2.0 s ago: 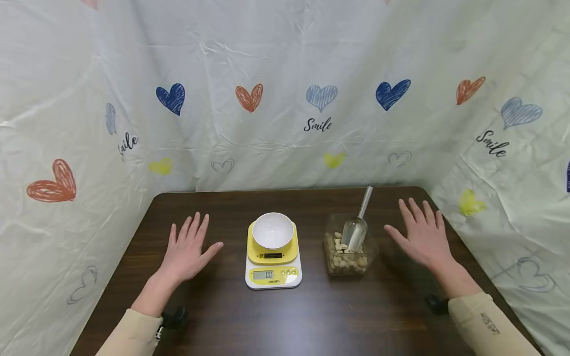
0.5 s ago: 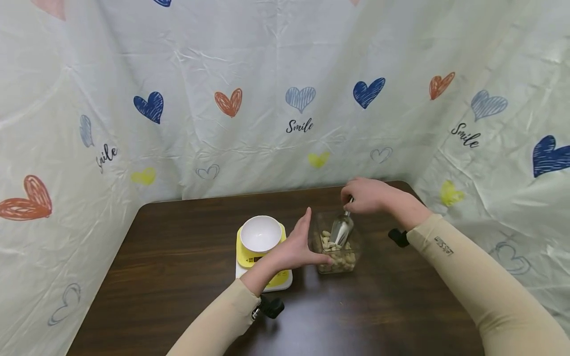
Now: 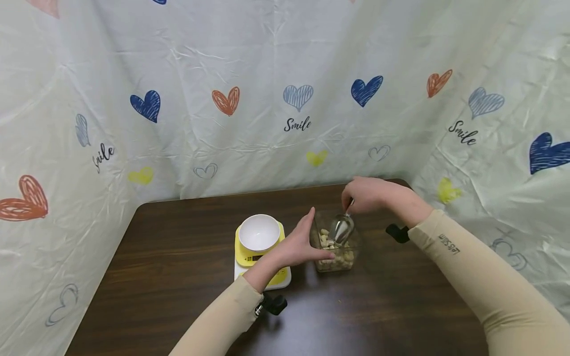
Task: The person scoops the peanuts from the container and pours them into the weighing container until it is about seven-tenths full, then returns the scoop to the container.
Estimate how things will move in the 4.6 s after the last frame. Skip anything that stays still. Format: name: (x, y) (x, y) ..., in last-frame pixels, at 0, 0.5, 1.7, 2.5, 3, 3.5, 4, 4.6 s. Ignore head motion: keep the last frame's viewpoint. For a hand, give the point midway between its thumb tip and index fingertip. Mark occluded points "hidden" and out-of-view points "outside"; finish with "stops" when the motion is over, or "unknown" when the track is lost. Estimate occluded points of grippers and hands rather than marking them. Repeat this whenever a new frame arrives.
metal scoop: (342, 224) (339, 217) (339, 228) (334, 234) (338, 230) stops
right hand: (355, 212) (353, 204) (353, 217) (347, 225) (354, 221) (356, 216) stops

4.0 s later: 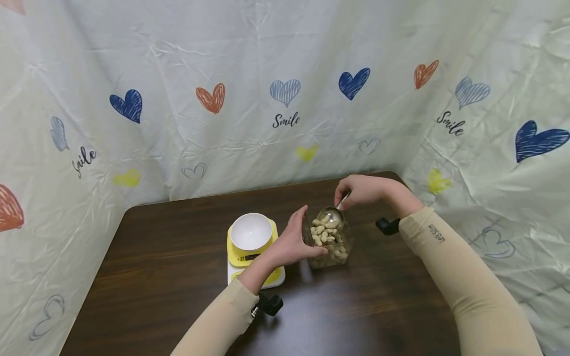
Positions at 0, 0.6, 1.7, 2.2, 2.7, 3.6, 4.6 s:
metal scoop: (330, 221) (330, 223) (330, 215) (332, 217) (337, 213) (335, 208) (288, 209)
left hand: (325, 227) (324, 226) (324, 226) (324, 226) (324, 226) (315, 225) (249, 231)
right hand: (347, 208) (346, 211) (350, 201) (350, 203) (358, 199) (359, 198) (314, 201)

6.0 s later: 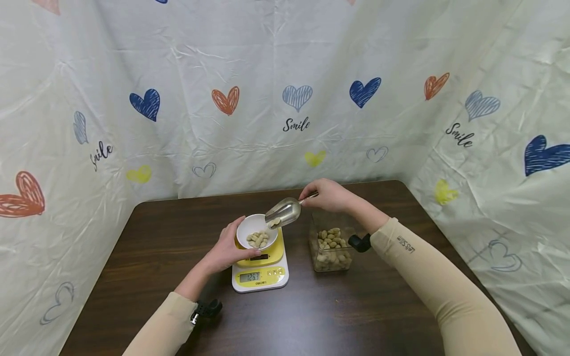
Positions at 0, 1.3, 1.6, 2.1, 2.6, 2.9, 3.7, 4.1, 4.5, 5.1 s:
metal scoop: (285, 212) (331, 200) (340, 205) (343, 215) (338, 221) (335, 223) (337, 230) stops
left hand: (259, 234) (282, 225) (309, 232) (326, 232) (330, 230) stops
right hand: (308, 203) (358, 197) (367, 200) (367, 205) (357, 211) (352, 213) (352, 223) (352, 224) (353, 220) (356, 217)

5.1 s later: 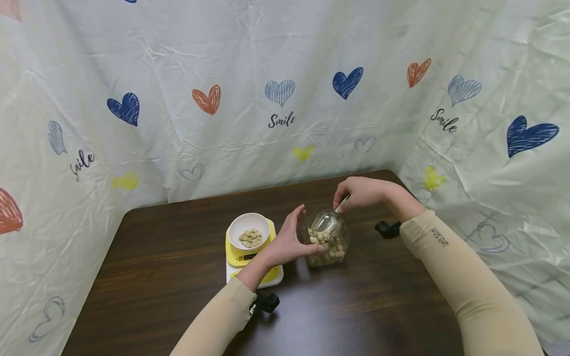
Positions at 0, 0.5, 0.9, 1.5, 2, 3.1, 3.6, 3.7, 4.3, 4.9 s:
metal scoop: (327, 222) (328, 220) (327, 225) (329, 223) (329, 221) (332, 214) (327, 209) (324, 210) (298, 214) (276, 213)
left hand: (320, 225) (321, 225) (321, 225) (321, 225) (321, 226) (320, 225) (305, 223) (296, 222) (249, 229) (248, 233)
right hand: (345, 210) (346, 206) (345, 211) (347, 209) (347, 207) (354, 200) (349, 197) (347, 197) (322, 202) (300, 203)

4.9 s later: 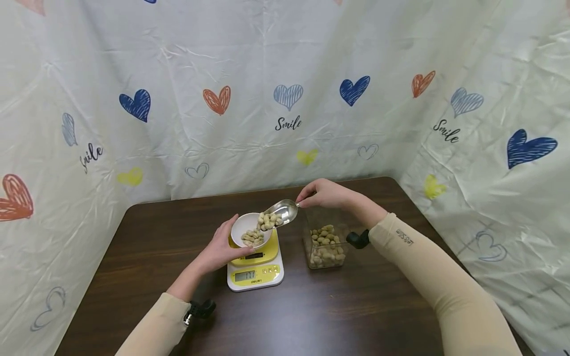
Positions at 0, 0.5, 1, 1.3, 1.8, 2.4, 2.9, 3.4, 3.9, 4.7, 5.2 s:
metal scoop: (281, 214) (274, 212) (275, 206) (277, 205) (304, 196) (332, 203) (334, 214) (333, 217) (331, 217) (331, 223) (325, 230)
left hand: (252, 232) (253, 233) (253, 233) (253, 232) (258, 222) (306, 230) (320, 227) stops
right hand: (305, 205) (298, 201) (297, 197) (301, 195) (329, 189) (359, 196) (356, 203) (352, 205) (347, 208) (343, 212) (339, 219)

